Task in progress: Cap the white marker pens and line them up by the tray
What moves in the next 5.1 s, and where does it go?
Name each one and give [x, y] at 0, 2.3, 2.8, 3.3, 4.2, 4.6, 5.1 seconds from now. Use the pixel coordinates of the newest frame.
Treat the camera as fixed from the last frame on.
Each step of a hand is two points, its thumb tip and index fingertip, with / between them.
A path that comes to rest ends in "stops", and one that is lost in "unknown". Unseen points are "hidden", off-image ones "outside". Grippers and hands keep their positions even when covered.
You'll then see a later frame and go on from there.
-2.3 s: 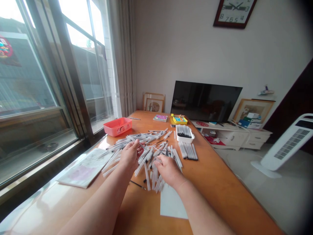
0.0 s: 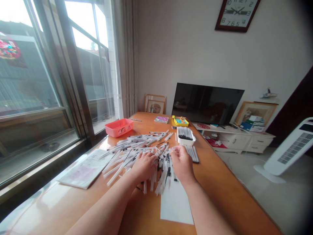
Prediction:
white marker pen: hidden hidden hidden [154, 148] [169, 155] [169, 155] [153, 152]
left hand: [157, 165]/[159, 162] [162, 140]/[156, 140] unknown
right hand: [172, 151]/[173, 150] [178, 150]/[173, 148] [178, 150]/[175, 148] [175, 149]/[173, 150] [176, 145]/[175, 153] [177, 145]/[177, 154] [168, 149]/[166, 152]

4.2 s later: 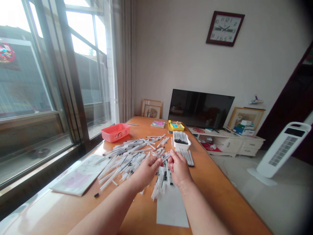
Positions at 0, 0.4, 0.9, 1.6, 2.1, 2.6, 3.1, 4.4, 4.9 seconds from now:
white marker pen: [165, 159] [165, 159] [149, 157] [146, 152] [149, 155] stops
left hand: [164, 159]/[162, 167] [164, 157]/[162, 166] [151, 153]/[153, 152] [145, 148]/[146, 149] [150, 150]/[150, 150] [149, 150]/[148, 154] [151, 150]/[149, 152] [152, 151]/[150, 151] [151, 150]/[148, 155]
right hand: [171, 149]/[171, 156] [173, 149]/[173, 158] [164, 153]/[163, 156] [156, 159]/[154, 163] [156, 159]/[156, 165] [155, 158]/[156, 165] [155, 158]/[156, 163] [161, 154]/[160, 160] [157, 158]/[159, 161]

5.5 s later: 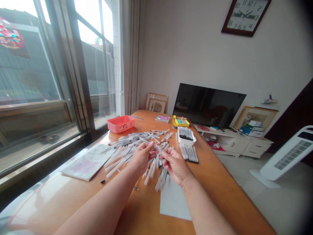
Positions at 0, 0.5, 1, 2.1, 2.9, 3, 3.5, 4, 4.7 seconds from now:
white marker pen: [150, 145] [137, 135] hidden hidden hidden hidden hidden hidden hidden
white marker pen: hidden hidden hidden [165, 152] [165, 149] [164, 150] [167, 148] [161, 150] [145, 145]
left hand: [155, 142]/[151, 148] [144, 139]/[141, 142] [149, 152]/[149, 151] [160, 154]/[160, 157] [163, 156]/[160, 161] [163, 156]/[161, 161] [168, 154]/[166, 162] [159, 152]/[160, 157] [147, 144]/[149, 141]
right hand: [163, 152]/[165, 153] [173, 149]/[175, 152] [168, 157]/[166, 155] [168, 147]/[167, 155] [167, 146]/[165, 153] [166, 147]/[164, 153] [170, 146]/[167, 154] [180, 143]/[176, 147] [161, 156]/[158, 150]

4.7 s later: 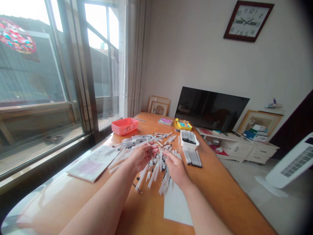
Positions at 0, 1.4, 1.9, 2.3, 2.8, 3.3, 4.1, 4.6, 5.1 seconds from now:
white marker pen: [149, 147] [157, 149] [157, 149] [159, 150] [160, 153] [160, 156] [168, 159] [174, 156] [191, 153]
left hand: [151, 146]/[153, 143] [154, 142]/[153, 144] [155, 142]/[151, 145] [157, 142]/[153, 145] [160, 145]/[157, 147] [161, 146]/[153, 152] [154, 162]/[151, 159] [162, 163]/[162, 164] [149, 159]/[150, 158]
right hand: [165, 158]/[162, 153] [165, 153]/[161, 161] [162, 156]/[164, 160] [164, 156]/[165, 161] [163, 159]/[165, 162] [163, 163]/[166, 166] [173, 160]/[172, 161] [170, 153]/[168, 160] [187, 149]/[184, 152]

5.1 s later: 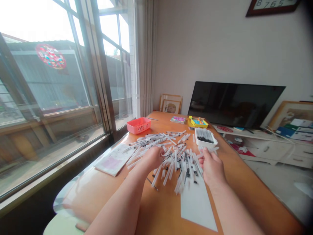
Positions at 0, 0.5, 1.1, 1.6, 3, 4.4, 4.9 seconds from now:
white marker pen: hidden hidden hidden hidden [165, 140] [173, 146] [169, 145]
pile of white pens: [165, 155] [164, 155] [170, 154] [169, 150] [172, 150] [170, 152] [170, 152]
left hand: [163, 157]/[164, 156] [160, 150]/[152, 150] [184, 168]/[177, 154] [179, 158]/[174, 148] [162, 142]/[161, 142] [173, 151]/[176, 150] [169, 145]/[172, 145]
right hand: [203, 148]/[200, 151] [184, 158]/[185, 152] [185, 158]/[183, 155] [183, 159]/[182, 154] [172, 166]/[172, 157] [187, 151]/[181, 150] [181, 151]/[178, 161]

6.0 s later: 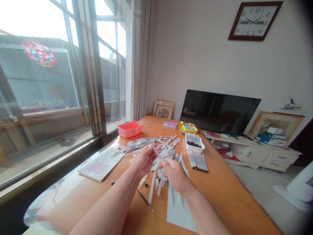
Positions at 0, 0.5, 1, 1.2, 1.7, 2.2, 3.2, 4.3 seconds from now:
white marker pen: [158, 155] [165, 157] [167, 158] [166, 158] [161, 152] [161, 152] [159, 153] [157, 150]
left hand: [154, 146]/[156, 146] [147, 142]/[147, 144] [156, 150]/[155, 148] [155, 149]/[154, 146] [160, 148]/[160, 149] [157, 147]/[156, 149] [159, 147]/[156, 150] [162, 150]/[161, 151]
right hand: [162, 159]/[161, 169] [168, 161]/[169, 169] [169, 161]/[170, 167] [168, 161]/[169, 166] [173, 153]/[168, 162] [169, 156]/[169, 161] [169, 155]/[168, 163] [165, 161]/[167, 165]

